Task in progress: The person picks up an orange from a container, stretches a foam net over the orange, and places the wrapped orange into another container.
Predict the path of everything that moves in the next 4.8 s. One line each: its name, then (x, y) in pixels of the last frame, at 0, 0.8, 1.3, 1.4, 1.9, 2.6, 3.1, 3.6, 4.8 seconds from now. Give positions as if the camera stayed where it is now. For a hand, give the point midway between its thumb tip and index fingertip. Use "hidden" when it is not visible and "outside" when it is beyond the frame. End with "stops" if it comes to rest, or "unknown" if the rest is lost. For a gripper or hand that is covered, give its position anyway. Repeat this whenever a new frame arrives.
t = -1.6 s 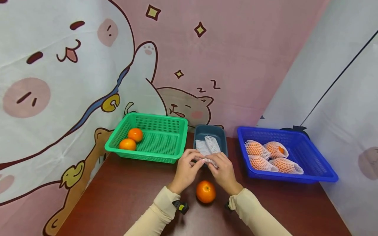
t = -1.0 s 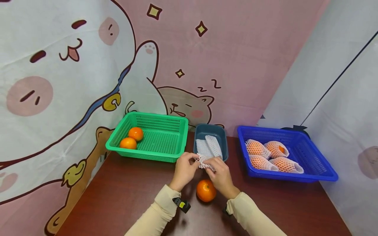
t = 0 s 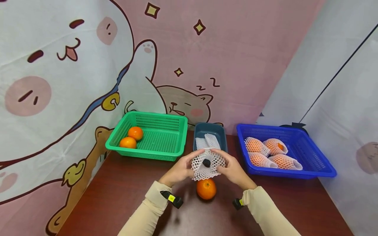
orange: (206, 189) (206, 189) (208, 190) (208, 191) (200, 166) (198, 168) (195, 168) (199, 167) (197, 165)
white foam net: (207, 165) (216, 166) (218, 166) (217, 167) (212, 172) (209, 165) (202, 161) (200, 159) (199, 158)
left hand: (204, 163) (208, 172) (214, 186) (213, 187) (203, 166) (201, 168) (201, 168) (200, 165) (200, 162)
right hand: (217, 160) (223, 163) (224, 165) (224, 166) (216, 170) (210, 165) (209, 167) (214, 163) (210, 164)

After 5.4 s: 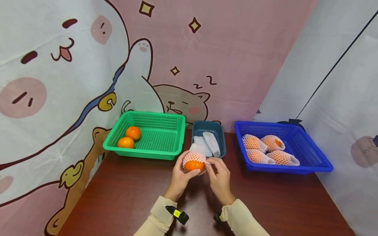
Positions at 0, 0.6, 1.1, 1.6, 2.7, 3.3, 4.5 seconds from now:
orange: (194, 164) (194, 161) (192, 161) (193, 162) (204, 169) (205, 171) (266, 120)
white foam net: (196, 157) (194, 158) (193, 159) (194, 163) (203, 169) (203, 172) (263, 120)
left hand: (198, 160) (195, 158) (194, 158) (193, 162) (203, 165) (190, 157) (180, 154)
right hand: (209, 163) (209, 163) (205, 170) (208, 167) (208, 169) (208, 171) (270, 120)

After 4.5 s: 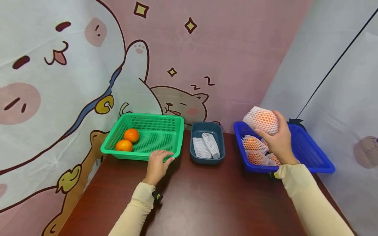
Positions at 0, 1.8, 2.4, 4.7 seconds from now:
orange: (265, 121) (290, 145) stops
white foam net: (262, 121) (292, 145) stops
left hand: (178, 157) (178, 156) (178, 156) (136, 136)
right hand: (269, 121) (288, 122) (246, 159) (248, 161)

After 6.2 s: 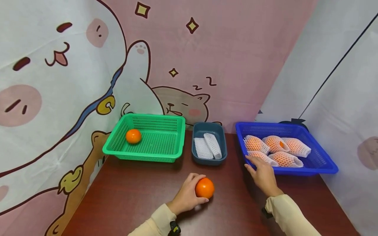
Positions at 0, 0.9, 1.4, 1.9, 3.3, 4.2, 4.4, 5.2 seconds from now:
white foam net: (213, 146) (213, 146) (213, 146) (213, 146) (210, 141) (207, 145) (202, 155) (201, 161)
left hand: (211, 188) (211, 191) (201, 175) (175, 154) (174, 157) (185, 150) (195, 153) (203, 160)
right hand: (250, 161) (250, 161) (251, 161) (250, 161) (218, 144) (219, 149) (215, 158) (201, 159)

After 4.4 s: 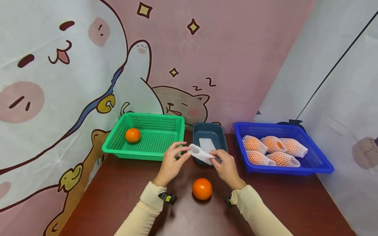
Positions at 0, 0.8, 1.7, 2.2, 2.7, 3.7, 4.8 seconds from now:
orange: (202, 189) (202, 189) (202, 189) (202, 189) (205, 193) (205, 170) (199, 165)
white foam net: (201, 154) (201, 160) (204, 161) (215, 163) (217, 166) (217, 167) (200, 157)
left hand: (194, 152) (202, 159) (199, 160) (208, 165) (211, 187) (204, 166) (199, 161)
right hand: (214, 157) (201, 157) (220, 158) (224, 161) (225, 164) (214, 167) (213, 167)

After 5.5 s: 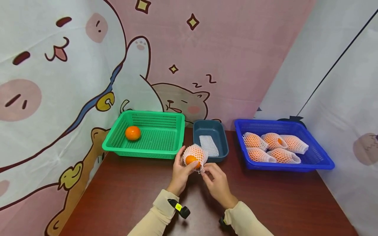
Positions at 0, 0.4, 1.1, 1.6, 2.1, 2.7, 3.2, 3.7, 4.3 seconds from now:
orange: (194, 158) (197, 158) (193, 154) (199, 170) (202, 164) (201, 165) (202, 166) (205, 167) (208, 169)
white foam net: (196, 155) (197, 153) (192, 156) (198, 170) (202, 165) (201, 165) (202, 167) (204, 167) (206, 169)
left hand: (196, 154) (200, 158) (194, 154) (199, 162) (198, 162) (201, 164) (202, 165) (198, 161) (180, 154)
right hand: (206, 172) (207, 161) (200, 171) (212, 159) (216, 158) (215, 159) (210, 164) (209, 165) (214, 167)

